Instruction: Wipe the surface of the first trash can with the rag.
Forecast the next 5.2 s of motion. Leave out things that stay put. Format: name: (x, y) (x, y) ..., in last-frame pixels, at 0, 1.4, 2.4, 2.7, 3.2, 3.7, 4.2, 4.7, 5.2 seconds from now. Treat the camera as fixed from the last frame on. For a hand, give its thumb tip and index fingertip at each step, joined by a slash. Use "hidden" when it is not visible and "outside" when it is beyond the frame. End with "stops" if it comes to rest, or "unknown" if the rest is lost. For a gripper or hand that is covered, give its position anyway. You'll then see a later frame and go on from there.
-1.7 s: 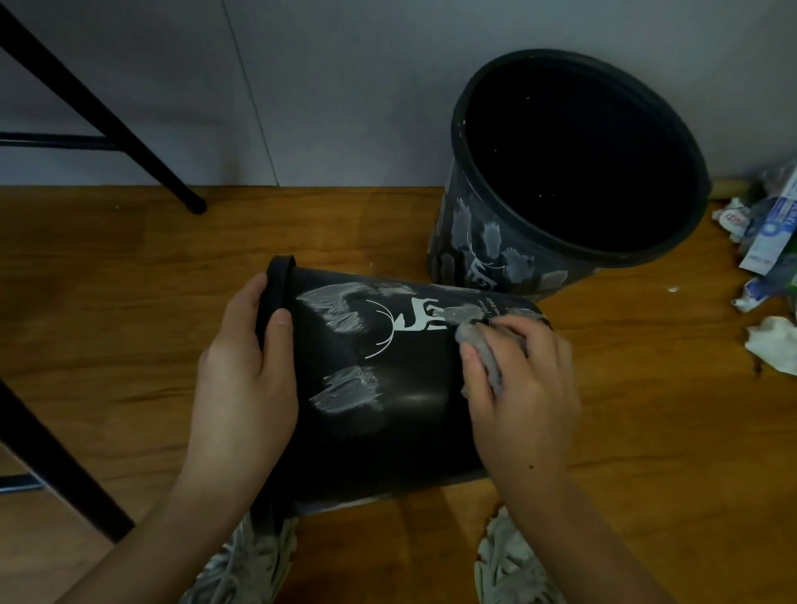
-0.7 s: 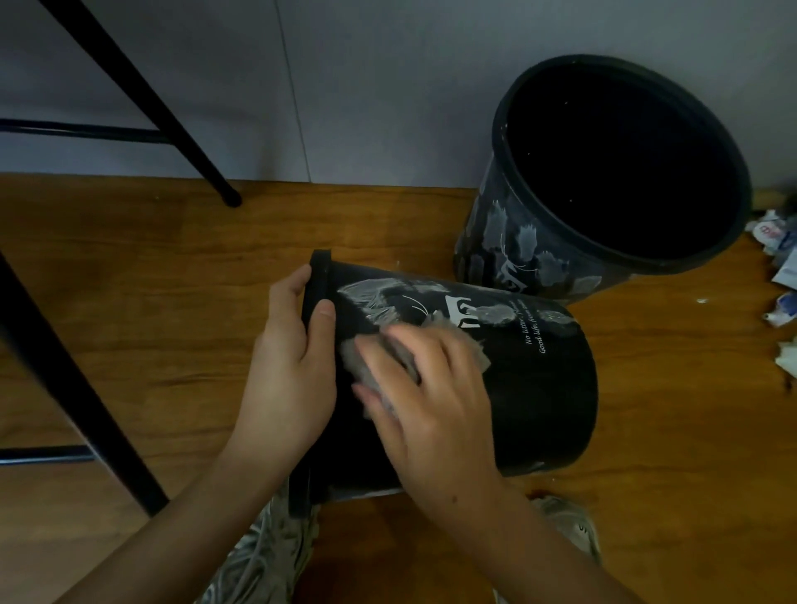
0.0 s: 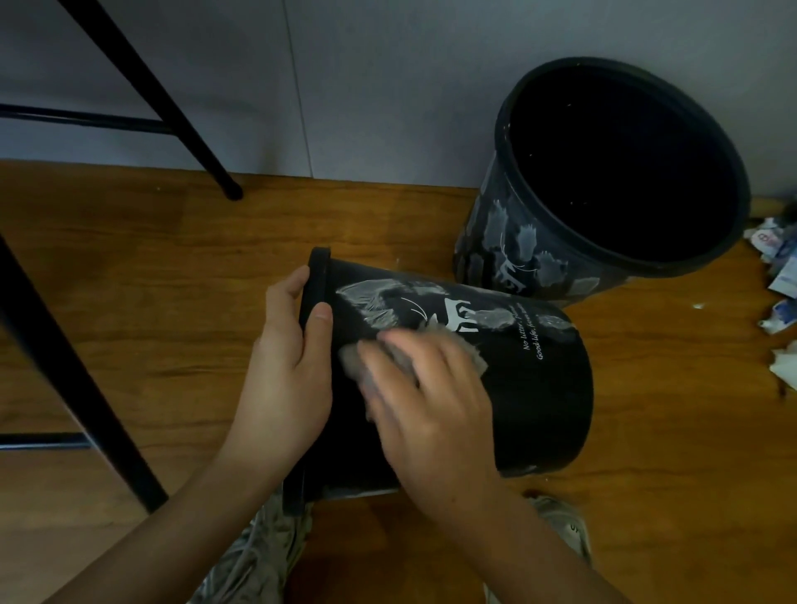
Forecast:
gray rag: (392, 361) (490, 344) (482, 365) (507, 375) (483, 384) (508, 368) (513, 351) (491, 352) (465, 375)
left hand: (324, 299)/(320, 261) (320, 299)/(320, 260) (315, 283)/(281, 232) (326, 255)/(331, 221) (313, 275)/(301, 227) (312, 277)/(300, 229) (316, 290)/(305, 239) stops
right hand: (374, 363)/(371, 339) (483, 345)/(490, 320) (467, 365)/(461, 331) (493, 379)/(499, 345) (468, 388)/(469, 357) (503, 361)/(506, 331) (509, 348)/(511, 318) (483, 353)/(486, 322) (457, 372)/(453, 341)

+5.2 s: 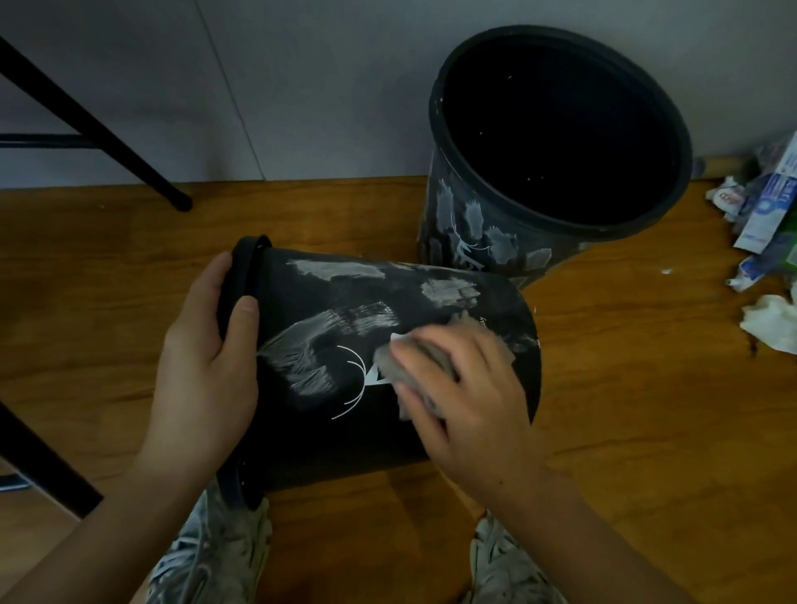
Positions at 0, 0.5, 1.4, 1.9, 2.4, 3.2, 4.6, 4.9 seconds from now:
gray rag: (417, 369) (430, 380) (467, 379) (510, 376) (528, 347) (411, 390) (365, 382) (329, 388)
right hand: (407, 367)/(403, 335) (416, 383)/(412, 352) (458, 381)/(453, 354) (513, 368)/(510, 341) (531, 338)/(529, 322) (386, 397)/(387, 362) (346, 378)/(346, 353) (308, 388)/(307, 364)

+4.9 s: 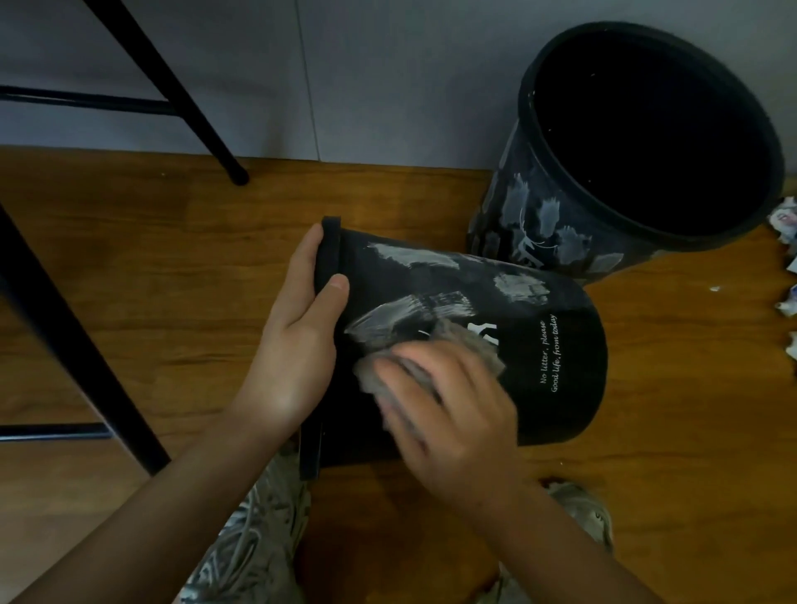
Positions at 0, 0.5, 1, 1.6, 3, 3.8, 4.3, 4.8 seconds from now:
gray rag: (408, 371) (454, 368) (504, 383) (473, 374) (461, 335) (397, 335) (398, 347) (398, 384)
left hand: (336, 269)/(318, 214) (339, 269)/(324, 215) (351, 237)/(355, 208) (350, 272)/(332, 215) (343, 278)/(323, 225) (338, 269)/(317, 215) stops
right hand: (389, 369)/(387, 345) (439, 361)/(441, 339) (491, 372)/(495, 343) (460, 369)/(457, 342) (465, 323)/(465, 298) (380, 328)/(378, 308) (372, 350)/(368, 326) (362, 397)/(359, 370)

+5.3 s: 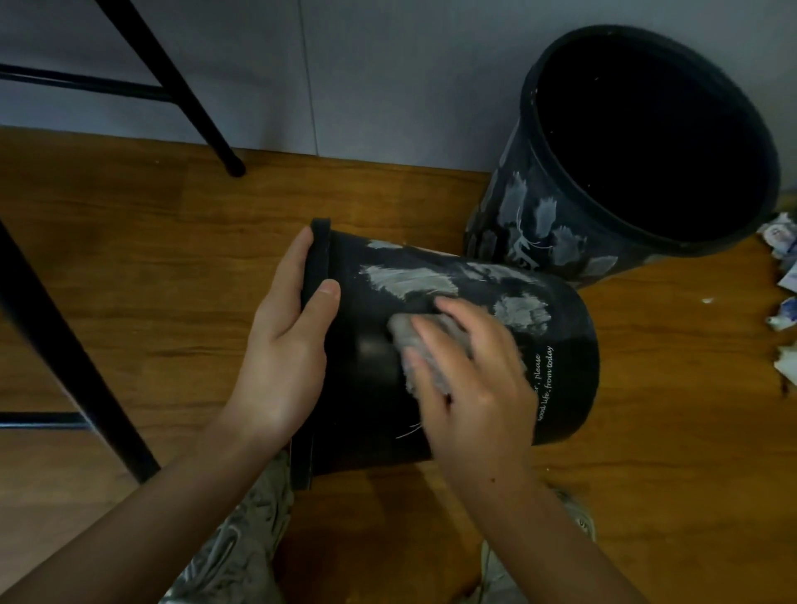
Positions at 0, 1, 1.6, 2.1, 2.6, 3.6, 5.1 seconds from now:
black trash can with white deer print: (443, 355) (425, 350) (401, 348) (394, 357) (404, 364) (414, 371) (413, 368)
gray rag: (426, 345) (548, 351) (528, 345) (499, 344) (517, 346) (472, 361) (512, 351)
left hand: (326, 275)/(309, 218) (304, 269)/(307, 214) (281, 258)/(274, 203) (271, 278)/(278, 216) (294, 246)/(329, 241) (296, 260)/(326, 252) (298, 270)/(307, 231)
right hand: (426, 339)/(429, 313) (544, 342)/(553, 325) (509, 342)/(529, 295) (489, 336)/(507, 315) (512, 329)/(527, 298) (478, 345)/(480, 319) (516, 335)/(517, 311)

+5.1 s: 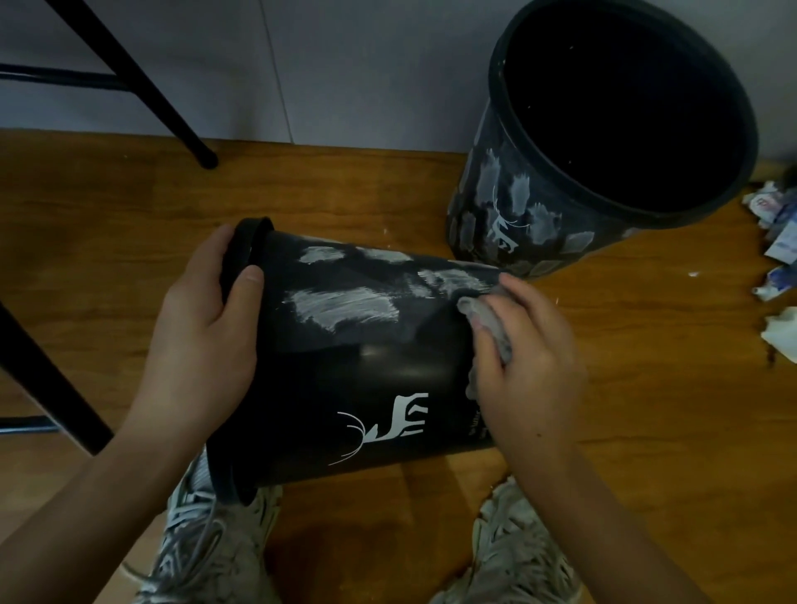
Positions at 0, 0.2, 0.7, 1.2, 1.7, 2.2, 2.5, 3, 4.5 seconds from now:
gray rag: (487, 333) (430, 337) (509, 335) (447, 339) (451, 342) (366, 361) (322, 341) (310, 351) (288, 338)
left hand: (257, 259)/(263, 217) (255, 262)/(260, 222) (254, 262)/(262, 217) (252, 270)/(250, 219) (260, 275)/(268, 229) (247, 277)/(231, 224) (251, 273)/(237, 221) (255, 275)/(245, 222) (255, 291)/(242, 234)
right hand: (490, 315)/(492, 291) (431, 317)/(433, 300) (510, 321)/(514, 298) (453, 324)/(453, 300) (452, 326)/(456, 300) (375, 339)/(372, 314) (321, 335)/(322, 305) (316, 349)/(312, 315) (280, 325)/(282, 296)

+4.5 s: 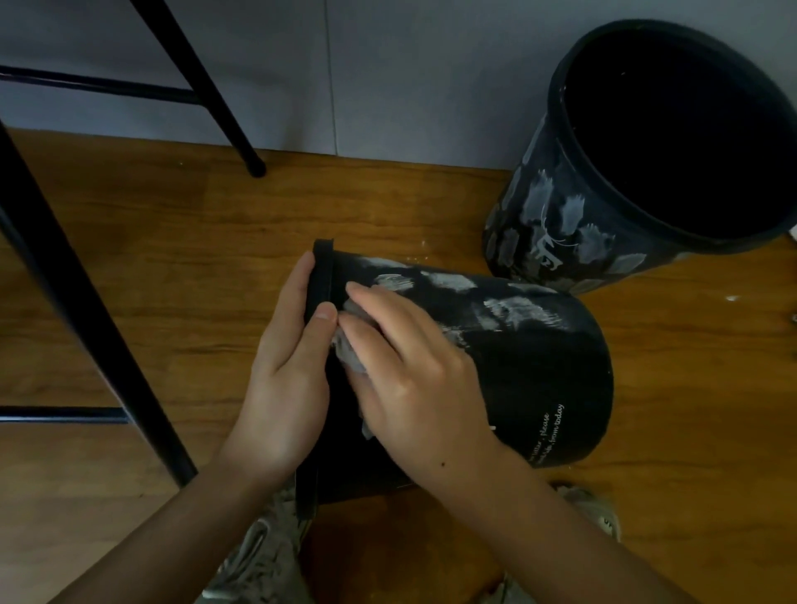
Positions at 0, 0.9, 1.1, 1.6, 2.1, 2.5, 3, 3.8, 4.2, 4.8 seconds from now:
black trash can with white deer print: (456, 374) (455, 377) (456, 379) (458, 378) (460, 375) (461, 380) (465, 387) (441, 366) (448, 355) (451, 356)
gray rag: (356, 345) (351, 347) (383, 350) (394, 339) (457, 344) (382, 363) (370, 345) (551, 358) (483, 347) (475, 349)
left hand: (327, 299)/(315, 244) (324, 300)/(314, 244) (323, 307)/(310, 249) (324, 300)/(311, 244) (328, 302)/(318, 245) (327, 309)/(314, 249) (331, 318)/(322, 257) (332, 243)/(326, 206) (327, 260)/(324, 208) (343, 247)/(354, 204)
right hand: (351, 332)/(350, 304) (354, 329)/(349, 303) (392, 335)/(386, 309) (403, 325)/(402, 300) (461, 337)/(458, 303) (396, 353)/(386, 325) (379, 340)/(373, 311) (557, 343)/(561, 318) (493, 333)/(494, 304) (485, 338)/(482, 309)

